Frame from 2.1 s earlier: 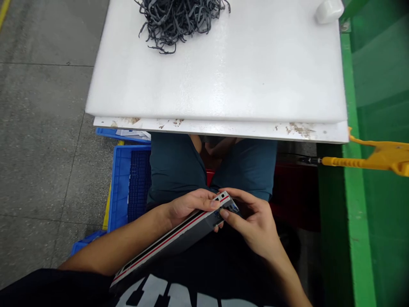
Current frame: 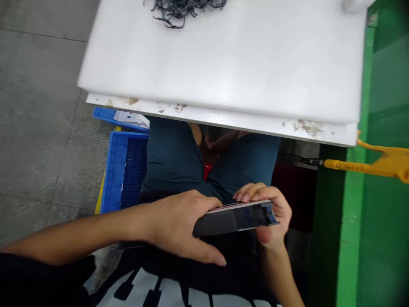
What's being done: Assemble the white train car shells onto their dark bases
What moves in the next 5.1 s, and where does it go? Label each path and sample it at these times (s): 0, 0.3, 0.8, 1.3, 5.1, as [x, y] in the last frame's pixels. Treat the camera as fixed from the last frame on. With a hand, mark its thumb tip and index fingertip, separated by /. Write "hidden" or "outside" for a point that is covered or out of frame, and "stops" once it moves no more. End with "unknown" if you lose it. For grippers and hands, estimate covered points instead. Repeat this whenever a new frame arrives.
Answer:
white train car with red stripe and dark base: [208, 223] [204, 231] [209, 227] [219, 215] hidden
left hand: [235, 262]/[225, 228] [236, 260]/[217, 240] [224, 247]/[224, 240] [208, 225]/[220, 205] unknown
right hand: [266, 245]/[256, 201] [278, 282]/[265, 211] [272, 258]/[265, 210] [262, 248]/[269, 210] unknown

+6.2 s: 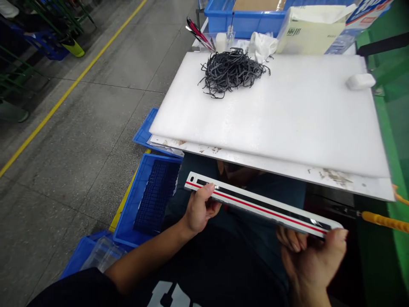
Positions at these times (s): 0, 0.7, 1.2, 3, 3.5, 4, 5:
white train car with red stripe and dark base: [262, 207] [259, 208] [248, 207] [222, 228] [178, 194] [176, 194] [144, 210]
left hand: [215, 182]/[217, 208] [238, 232]/[228, 181] [217, 208]/[212, 182] [188, 245]/[218, 210] [169, 222]/[193, 204] [169, 213]/[193, 192] [129, 164]/[147, 170]
right hand: [346, 229]/[307, 249] [331, 221]/[312, 251] [316, 223]/[304, 251] unknown

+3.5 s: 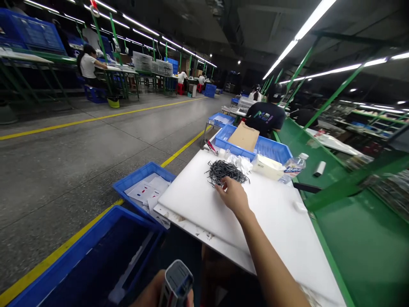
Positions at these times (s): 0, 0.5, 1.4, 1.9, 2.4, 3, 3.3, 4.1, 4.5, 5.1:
white train car with red stripe and dark base: [175, 288] [178, 289] outside outside outside outside outside outside outside outside
black U-shaped plastic piece: hidden hidden hidden [257, 223] [250, 223] [254, 223] [255, 223] outside hidden hidden
left hand: outside outside/[191, 290] [153, 242]/[170, 255] [151, 256]/[174, 285] [168, 276]/[202, 301] [164, 289]/outside [160, 292]/outside outside outside outside

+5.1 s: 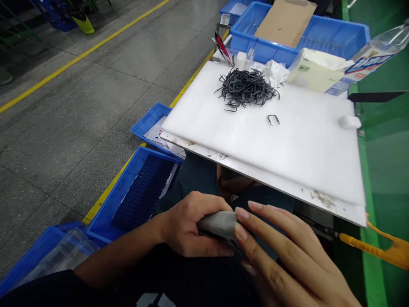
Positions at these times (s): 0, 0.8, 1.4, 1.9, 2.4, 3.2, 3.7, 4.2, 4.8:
white train car with red stripe and dark base: [214, 225] [223, 233] [224, 236] [220, 201] [219, 250] [236, 292] [238, 293] [240, 292] [274, 232]
black U-shaped plastic piece: hidden [266, 245] [268, 251] [247, 159] [294, 229] [336, 297] [345, 302] [348, 303] outside
left hand: [236, 262]/[233, 230] [253, 265]/[249, 235] [257, 272]/[255, 246] [250, 198]/[246, 194] [266, 248]/[264, 248] outside outside outside [180, 186]/[214, 207]

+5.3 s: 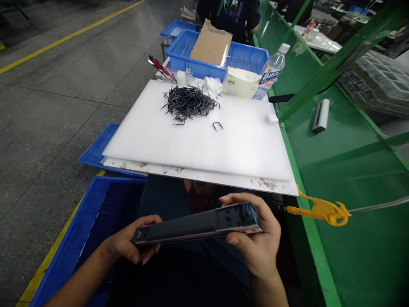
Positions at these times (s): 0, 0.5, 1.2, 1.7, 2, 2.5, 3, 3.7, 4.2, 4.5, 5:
white train car with red stripe and dark base: [198, 226] [200, 245] [217, 226] [201, 229] [191, 230] [175, 233] [180, 239] [181, 245] [185, 252] [184, 252] [175, 252]
black U-shaped plastic piece: [258, 217] [232, 224] [312, 221] hidden hidden hidden hidden hidden hidden hidden hidden
black U-shaped plastic piece: [217, 125] [217, 125] [217, 125] [217, 125] [215, 124] [202, 222] [205, 226] hidden hidden hidden [222, 251]
left hand: [126, 268]/[160, 233] [174, 282]/[180, 260] [133, 293]/[162, 214] unknown
right hand: [227, 237]/[236, 201] [254, 225]/[219, 227] [311, 223]/[283, 211] [203, 146]/[203, 139] [215, 125]/[211, 125] [209, 234]/[202, 218] [211, 247]/[201, 220] [214, 256]/[207, 231] [218, 266]/[209, 241] [215, 276]/[212, 242] [220, 256]/[217, 237]

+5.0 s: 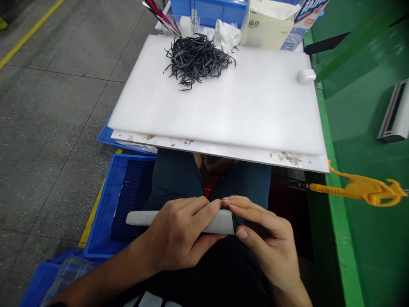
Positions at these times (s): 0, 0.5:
white train car with red stripe and dark base: [185, 220] [194, 229]
black U-shaped plastic piece: [235, 223] [241, 242]
left hand: [220, 231]/[224, 209] [223, 247]/[231, 220]
right hand: [233, 227]/[230, 209] [239, 251]/[225, 214]

